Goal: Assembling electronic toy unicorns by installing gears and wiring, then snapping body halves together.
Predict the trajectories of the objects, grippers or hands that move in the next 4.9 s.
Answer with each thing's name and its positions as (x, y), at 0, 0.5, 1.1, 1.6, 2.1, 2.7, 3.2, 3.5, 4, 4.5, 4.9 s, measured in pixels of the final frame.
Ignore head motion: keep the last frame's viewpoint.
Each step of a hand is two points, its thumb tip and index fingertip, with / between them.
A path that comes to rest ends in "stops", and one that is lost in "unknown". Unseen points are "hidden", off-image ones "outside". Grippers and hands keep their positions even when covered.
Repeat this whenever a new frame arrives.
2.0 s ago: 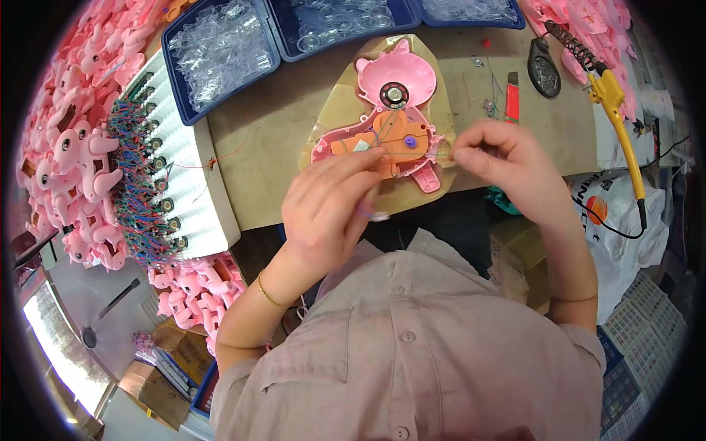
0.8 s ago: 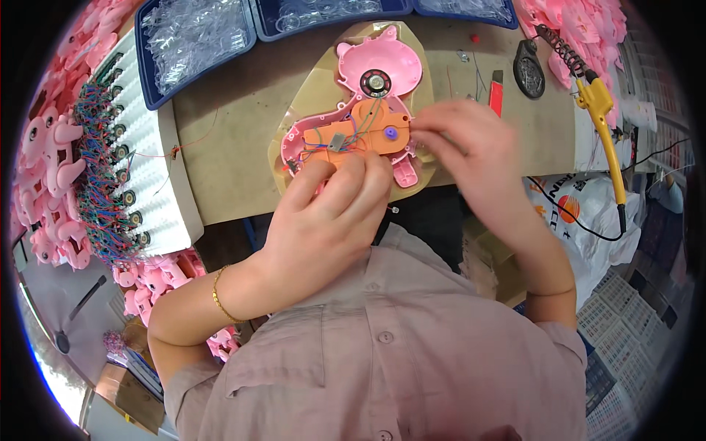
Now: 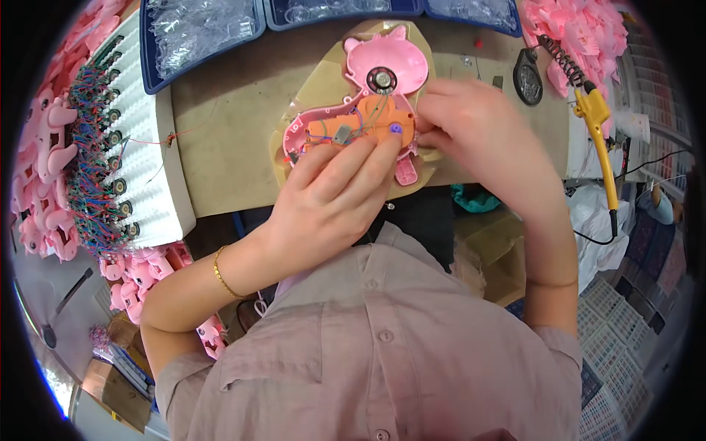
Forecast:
pink unicorn body half with leg linkage: hidden hidden hidden outside hidden (106, 159) (224, 214) (162, 194) (237, 146) (299, 133) (309, 138)
clear plastic wheel: hidden hidden outside outside outside (427, 149) (423, 140) (423, 140) (423, 140) hidden hidden
thin wire with white tip: (390, 206) (390, 206) (390, 206) (390, 206) (390, 206) (390, 206) (390, 206) (390, 206) (359, 226) (343, 177) (313, 169)
left hand: (361, 191)/(376, 164) (357, 209)/(375, 181) unknown
right hand: (425, 136)/(431, 126) outside outside outside outside (431, 170)/(439, 144) (289, 302)/(265, 187) (231, 335)/(191, 254) (373, 219)/(363, 208) (360, 176)/(348, 165) (340, 174)/(340, 157)

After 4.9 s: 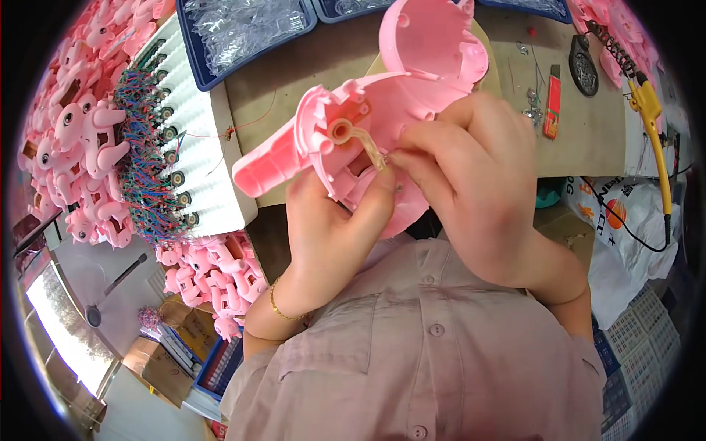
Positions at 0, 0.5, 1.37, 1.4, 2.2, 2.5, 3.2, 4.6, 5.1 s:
pink unicorn body half with leg linkage: (381, 127) (377, 125) (456, 106) (447, 112) (463, 98) (470, 96) (426, 116) (450, 96) (450, 93)
left hand: (392, 178)/(380, 147) (390, 173)/(376, 148) (398, 155)/(405, 134) (399, 164)/(400, 146) (406, 172)/(413, 139) (428, 189)/(450, 147) (355, 192)/(350, 168) (416, 163)/(448, 89) (454, 164)/(443, 93)
right hand: (413, 164)/(415, 147) (412, 164)/(417, 155) (474, 151)/(430, 85) (476, 142)/(432, 81) (479, 149)/(428, 85) (475, 154)/(433, 89) (467, 156)/(399, 91) (463, 177)/(456, 203) (428, 9)/(437, 9)

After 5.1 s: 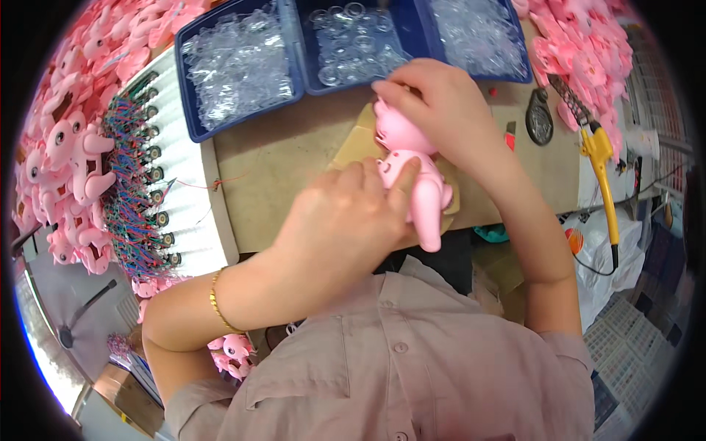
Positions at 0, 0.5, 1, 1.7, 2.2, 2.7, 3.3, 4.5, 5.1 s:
pink unicorn body half with gearbox and speaker: hidden hidden hidden (408, 192) (446, 315) (448, 273) (389, 257) (426, 265) (460, 331)
pink unicorn body half with leg linkage: (406, 165) (405, 164) (408, 170) (396, 186) (419, 240) (416, 211) (416, 278) (364, 251) (402, 316)
left hand: (408, 224)/(400, 166) (391, 222)/(396, 172) (396, 229)/(405, 170) (398, 225)/(369, 170) (393, 279)/(395, 224) (397, 261)/(385, 231) (394, 328)/(314, 220) (322, 312)/(366, 183) (415, 348)/(406, 193)
right hand: (394, 88)/(402, 84) (391, 87)/(398, 89) (382, 44)/(374, 63) (405, 119)/(405, 99) (592, 260)/(447, 214) (542, 176)/(448, 170) (552, 295)/(498, 105) (455, 234)/(413, 178) (485, 258)/(400, 230)

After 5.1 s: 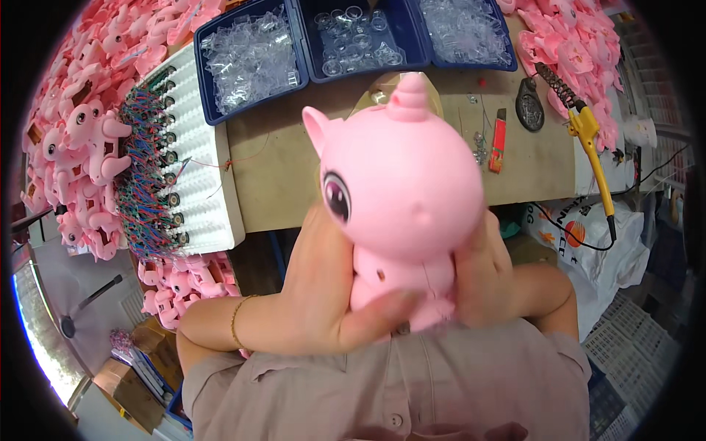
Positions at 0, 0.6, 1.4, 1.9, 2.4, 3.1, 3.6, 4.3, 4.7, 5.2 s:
pink unicorn body half with leg linkage: (392, 259) (332, 119) (126, 349) (175, 311) hidden hidden hidden (183, 315) hidden hidden
empty pink unicorn body half: hidden hidden hidden hidden hidden hidden outside (399, 159) (379, 148) (379, 148)
orange gearbox: hidden hidden hidden hidden hidden hidden outside (332, 145) (371, 190) (358, 178)
left hand: (405, 296)/(392, 147) (364, 169)/(327, 123) (137, 335)/(134, 327) (196, 293)/(200, 284) (158, 220)/(166, 222) outside outside (329, 154)/(330, 131) (330, 171)/(353, 157) (352, 147)/(352, 157)
right hand: (465, 197)/(390, 184) (398, 188)/(403, 93) (381, 143)/(371, 148) (356, 199)/(350, 199) (417, 164)/(420, 158) outside outside (411, 189)/(406, 128) (408, 208)/(394, 139) (410, 207)/(405, 190)

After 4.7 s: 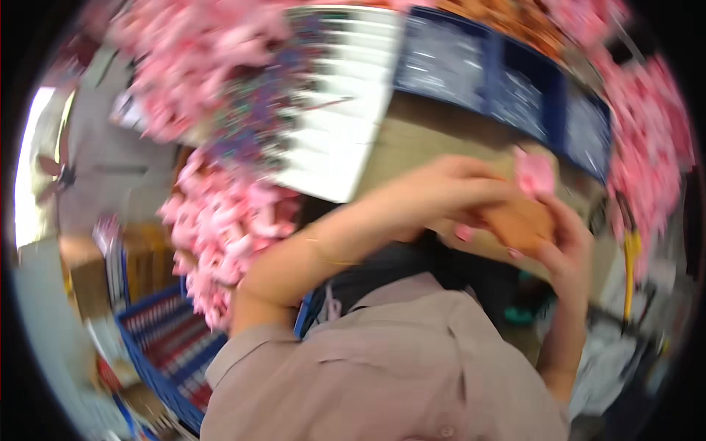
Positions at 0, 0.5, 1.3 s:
orange gearbox: (514, 218) (515, 205) (509, 258)
left hand: (514, 188)/(509, 188) (532, 181)/(512, 188) (481, 268)/(510, 234)
right hand: (533, 243)/(537, 192) (529, 244)/(540, 230) (526, 280)/(537, 237)

